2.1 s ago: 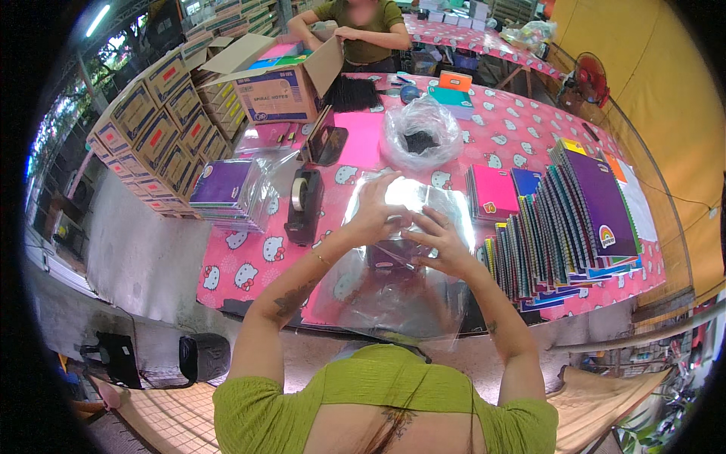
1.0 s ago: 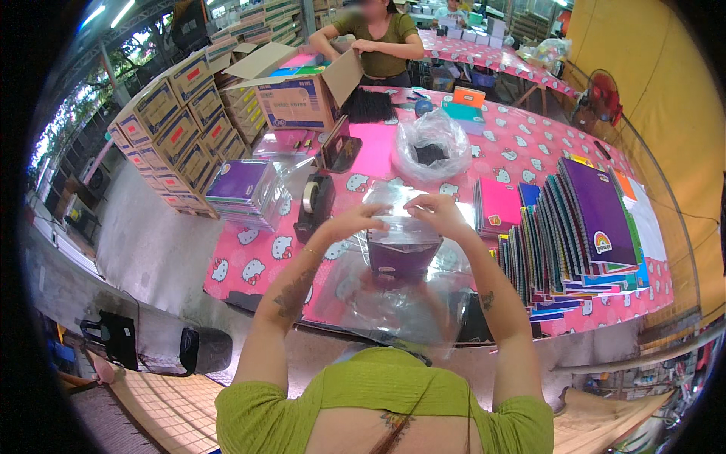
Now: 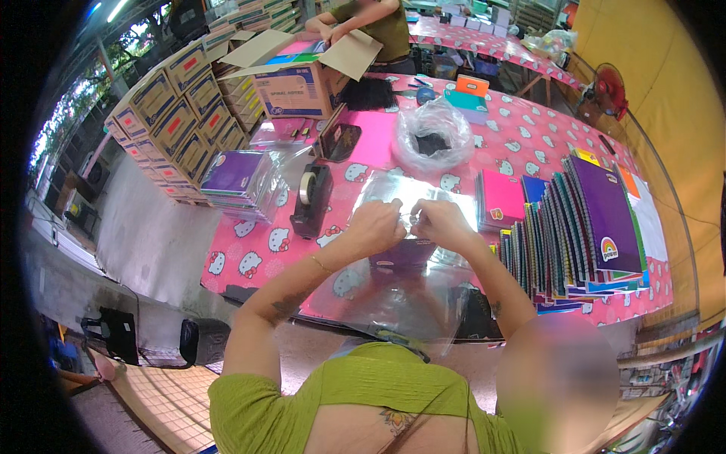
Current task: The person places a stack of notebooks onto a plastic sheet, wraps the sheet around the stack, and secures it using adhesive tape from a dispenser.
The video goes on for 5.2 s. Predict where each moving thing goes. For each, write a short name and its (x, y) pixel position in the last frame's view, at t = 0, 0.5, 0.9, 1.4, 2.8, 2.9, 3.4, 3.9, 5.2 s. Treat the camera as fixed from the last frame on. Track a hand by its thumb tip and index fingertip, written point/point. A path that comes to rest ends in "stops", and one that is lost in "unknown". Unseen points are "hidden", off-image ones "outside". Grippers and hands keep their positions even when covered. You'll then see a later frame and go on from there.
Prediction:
purple spiral notebook stack in clear plastic wrap: (402, 246) (398, 243) (399, 242) (403, 239) (396, 250) (392, 247) (372, 255) (382, 253) (400, 252)
strip of clear adhesive tape: hidden hidden (299, 222) (410, 213) hidden hidden hidden hidden hidden
strip of clear adhesive tape: hidden hidden hidden hidden hidden hidden (295, 229) (361, 195) hidden
left hand: (398, 226)/(393, 203) (313, 205)/(306, 198) (295, 229)/(298, 229) (405, 210)/(401, 205) (360, 209)/(363, 195) (319, 201)/(323, 192) (293, 228)/(292, 226) (365, 207)/(370, 195) (404, 224)/(401, 214)
right hand: (414, 230)/(416, 212) (414, 213)/(416, 204) (421, 214)/(421, 206) (420, 214)/(421, 202) (448, 208)/(444, 195) (451, 202)/(449, 189) (370, 229)/(372, 210) (365, 232)/(372, 216) (400, 207)/(406, 198)

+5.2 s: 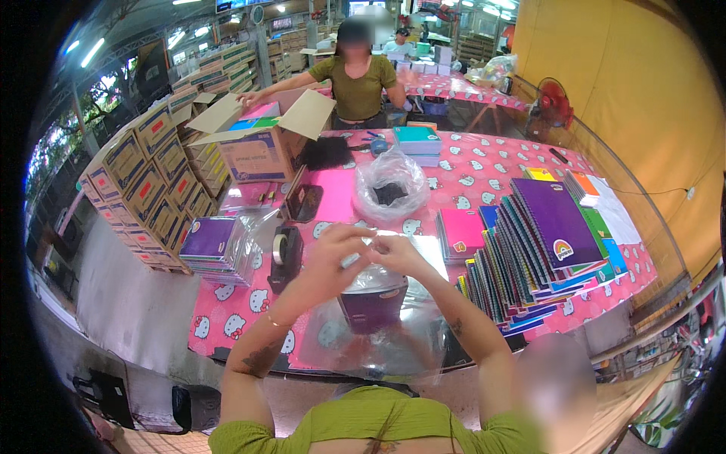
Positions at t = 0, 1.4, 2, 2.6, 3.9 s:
purple spiral notebook stack in clear plastic wrap: (373, 297) (368, 309) (367, 297) (371, 295) (336, 282)
left hand: (372, 270)/(368, 262) (356, 300)/(358, 285) (368, 260)/(367, 262) (271, 282)/(274, 284) (322, 308)/(301, 274)
right hand: (367, 257)/(371, 248) (378, 301)/(378, 285) (382, 272)/(381, 259) (385, 266)/(382, 259) (379, 303)/(389, 263)

